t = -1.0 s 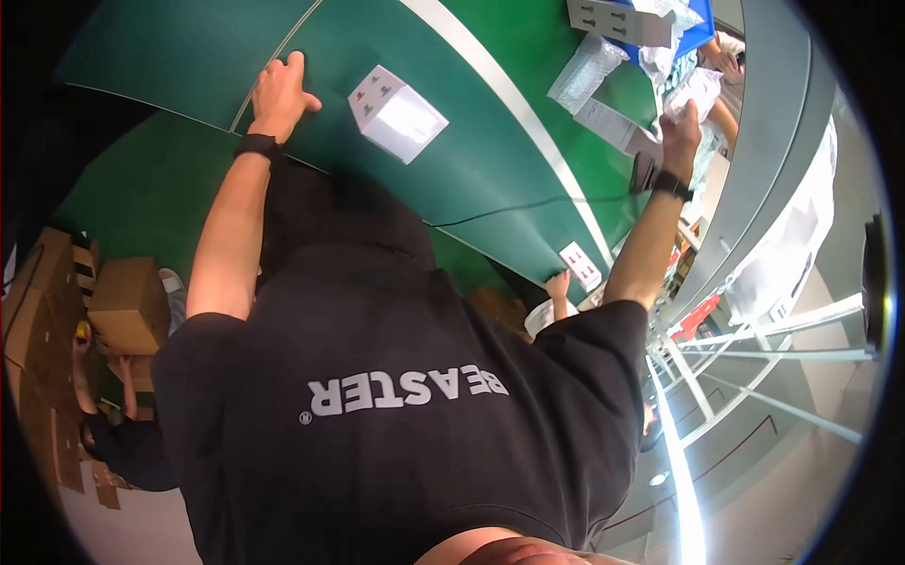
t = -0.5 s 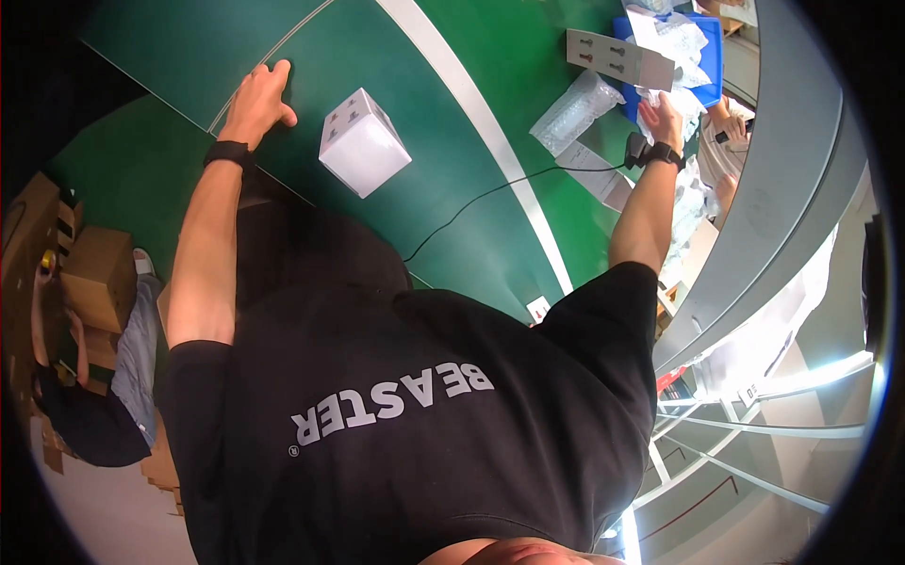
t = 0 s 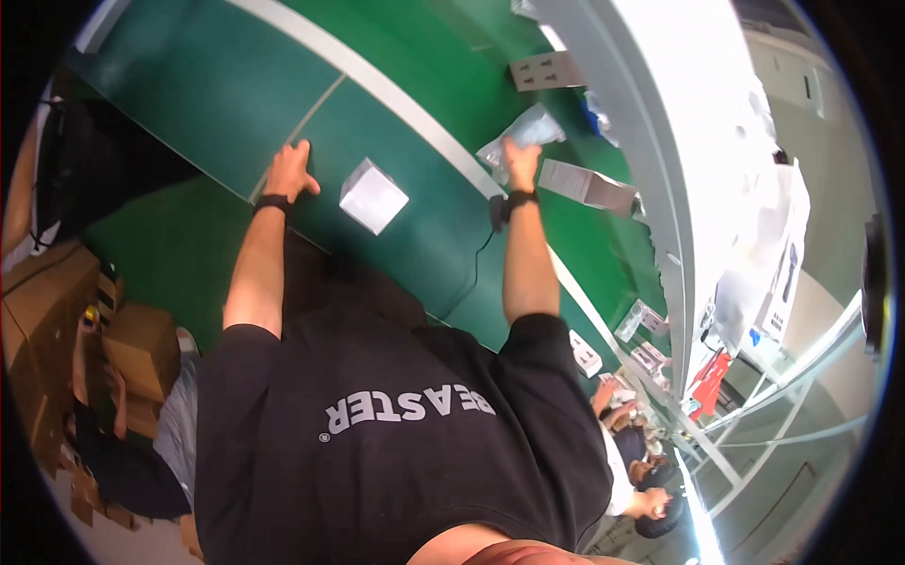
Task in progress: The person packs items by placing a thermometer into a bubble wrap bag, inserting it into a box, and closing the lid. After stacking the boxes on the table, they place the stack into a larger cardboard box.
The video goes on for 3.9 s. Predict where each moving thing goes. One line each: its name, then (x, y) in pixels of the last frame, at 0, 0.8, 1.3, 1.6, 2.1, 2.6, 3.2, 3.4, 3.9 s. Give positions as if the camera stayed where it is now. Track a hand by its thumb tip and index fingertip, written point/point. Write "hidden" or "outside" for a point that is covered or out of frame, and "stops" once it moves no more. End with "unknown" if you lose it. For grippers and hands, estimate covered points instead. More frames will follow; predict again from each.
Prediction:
bubble-wrapped thermometer: (519, 138) (434, 388) (467, 416) (474, 450) (423, 488) (399, 469) (614, 300) (656, 217) (663, 114)
left hand: (316, 189)/(305, 154) (394, 275)/(422, 247) (393, 328)/(410, 296) (396, 351)/(432, 304) (293, 346)/(388, 374) (390, 391)/(411, 361) (347, 173)/(344, 167) (350, 188)/(341, 172) (344, 199)/(335, 180)
right hand: (507, 138)/(532, 146) (458, 355)/(487, 299) (400, 375)/(412, 375) (419, 375)/(454, 386) (385, 397)/(423, 412) (395, 426)/(421, 380) (613, 327)/(612, 305) (659, 234)/(657, 220) (670, 109)/(666, 109)

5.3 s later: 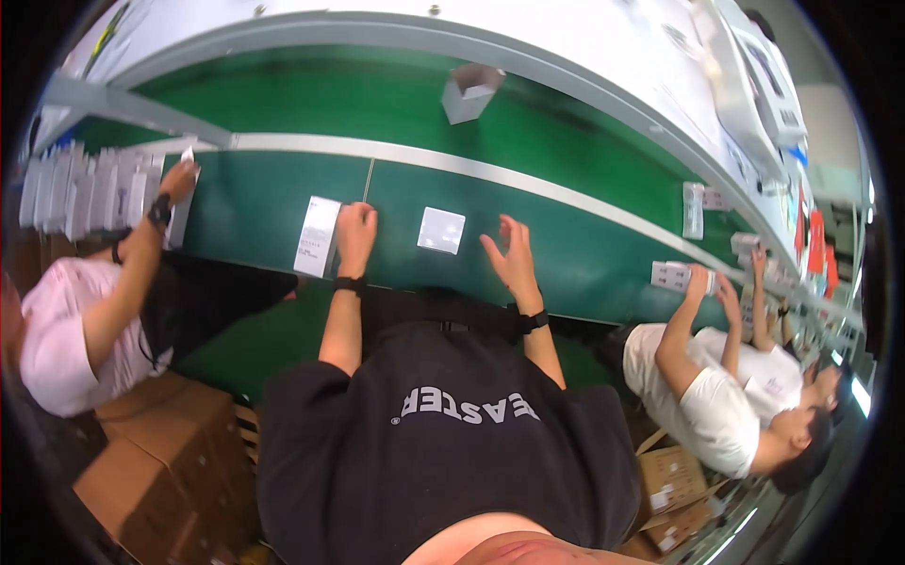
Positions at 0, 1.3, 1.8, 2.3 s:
left hand: (375, 219)/(360, 206) (471, 244)/(469, 212) (463, 245)/(469, 221) (460, 246)/(465, 226)
right hand: (476, 244)/(499, 217) (468, 278)/(500, 223) (447, 218)/(453, 202) (449, 216)/(446, 211)

